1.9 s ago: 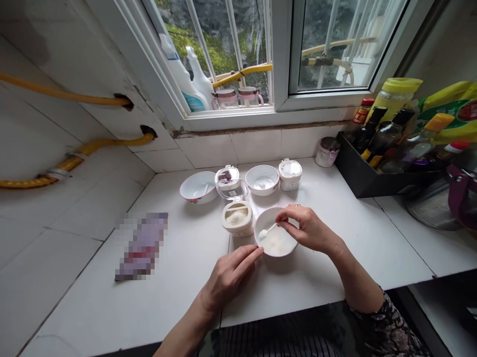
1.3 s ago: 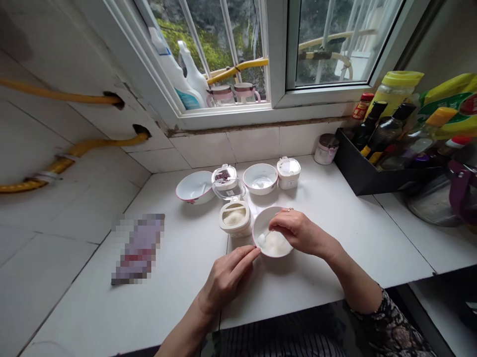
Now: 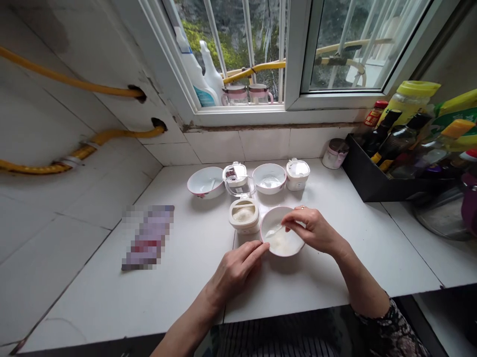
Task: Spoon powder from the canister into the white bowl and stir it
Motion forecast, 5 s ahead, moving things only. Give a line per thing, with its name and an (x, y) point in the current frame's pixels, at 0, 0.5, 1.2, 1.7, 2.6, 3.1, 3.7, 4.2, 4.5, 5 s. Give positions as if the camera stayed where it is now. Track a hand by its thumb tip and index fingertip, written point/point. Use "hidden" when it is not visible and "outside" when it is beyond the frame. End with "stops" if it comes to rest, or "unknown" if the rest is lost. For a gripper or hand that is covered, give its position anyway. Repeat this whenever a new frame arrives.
small white plastic spoon: (276, 230) (288, 216) (292, 226) (290, 227) (284, 238) (276, 233) (283, 238) (291, 227) (285, 226) (278, 227)
right hand: (287, 221)/(282, 228) (297, 209)/(293, 217) (302, 216)/(296, 224) (301, 222)/(294, 229) (293, 233)/(290, 243) (284, 229)/(281, 238) (297, 230)/(292, 241) (297, 218)/(293, 225) (291, 215)/(288, 225) (287, 218)/(284, 228)

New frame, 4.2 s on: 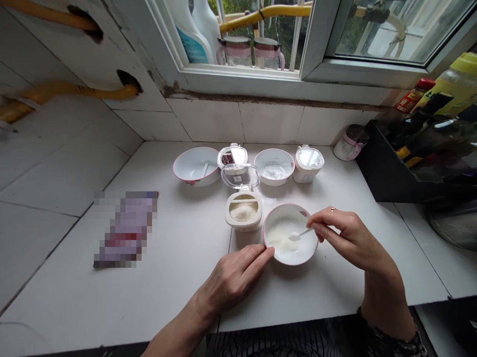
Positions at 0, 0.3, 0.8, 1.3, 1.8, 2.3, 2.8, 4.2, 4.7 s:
small white plastic spoon: (303, 233) (294, 230) (285, 230) (292, 223) (290, 210) (261, 209) (287, 211) (288, 224) (286, 225)
right hand: (311, 224)/(305, 231) (302, 219)/(298, 229) (297, 221)/(292, 232) (308, 210)/(304, 215) (311, 201)/(306, 203) (279, 218)/(267, 220) (308, 199)/(302, 200) (302, 209)/(297, 216) (298, 211)/(294, 217)

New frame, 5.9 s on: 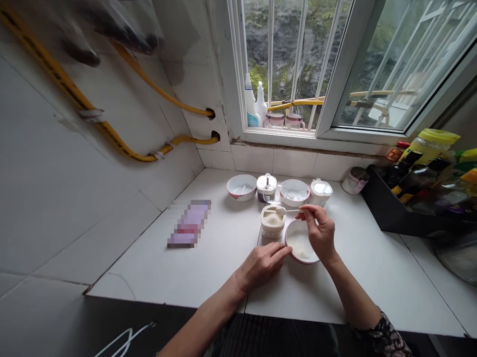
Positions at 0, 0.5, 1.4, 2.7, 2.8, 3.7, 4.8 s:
small white plastic spoon: (289, 210) (306, 228) (300, 231) (303, 230) (304, 230) (284, 212) (303, 226)
right hand: (303, 210)/(299, 209) (315, 216)/(312, 221) (308, 221)/(304, 227) (313, 219)/(309, 225) (313, 219)/(310, 224) (298, 209)/(293, 211) (310, 221)/(307, 225)

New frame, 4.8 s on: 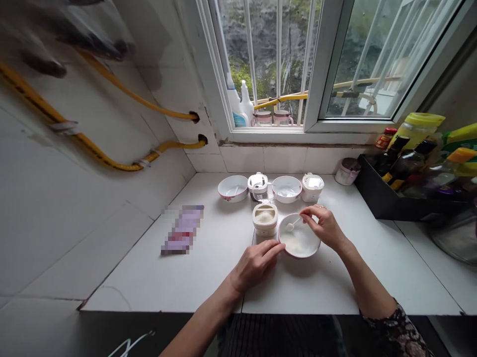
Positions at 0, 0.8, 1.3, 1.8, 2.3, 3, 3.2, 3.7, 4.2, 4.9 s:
small white plastic spoon: (295, 221) (293, 228) (297, 224) (298, 225) (299, 224) (297, 225) (298, 224) (290, 205) (278, 204) (299, 224)
right hand: (302, 215)/(300, 219) (301, 217)/(300, 223) (306, 213)/(306, 216) (306, 214)/(305, 217) (309, 212)/(309, 214) (306, 213)/(306, 217) (308, 213)/(308, 215) (302, 197)/(302, 200) (291, 202)/(288, 206) (306, 214)/(305, 220)

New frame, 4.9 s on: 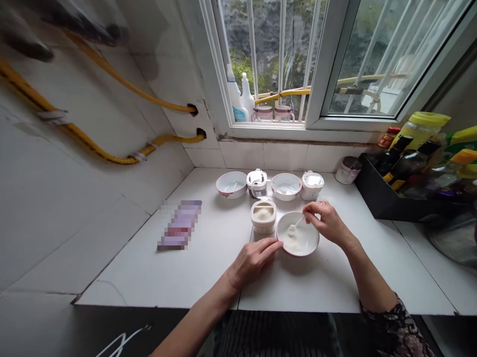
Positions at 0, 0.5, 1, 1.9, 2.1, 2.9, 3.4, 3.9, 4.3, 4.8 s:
small white plastic spoon: (297, 223) (296, 224) (294, 225) (292, 204) (277, 204) (292, 225) (296, 222) (291, 205) (279, 204) (302, 224)
right hand: (305, 213)/(304, 219) (304, 213)/(303, 218) (302, 214)/(302, 220) (306, 196)/(306, 199) (291, 203)/(286, 207) (300, 215)/(298, 220) (305, 209)/(306, 212) (304, 197)/(304, 201) (292, 207)/(287, 210) (310, 212)/(310, 217)

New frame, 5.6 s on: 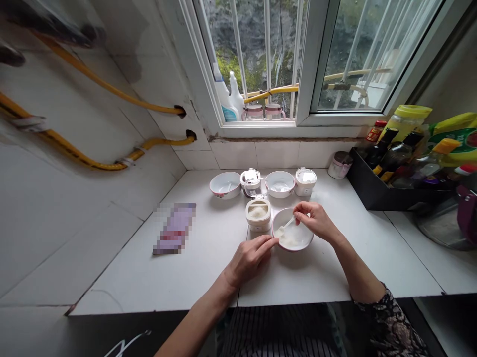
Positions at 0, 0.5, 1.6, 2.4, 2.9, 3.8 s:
small white plastic spoon: (288, 224) (292, 220) (291, 220) (291, 214) (270, 203) (286, 222)
right hand: (295, 212)/(295, 218) (299, 208)/(299, 212) (299, 209)/(298, 212) (301, 204)/(303, 207) (284, 203)/(278, 207) (294, 212)/(293, 217)

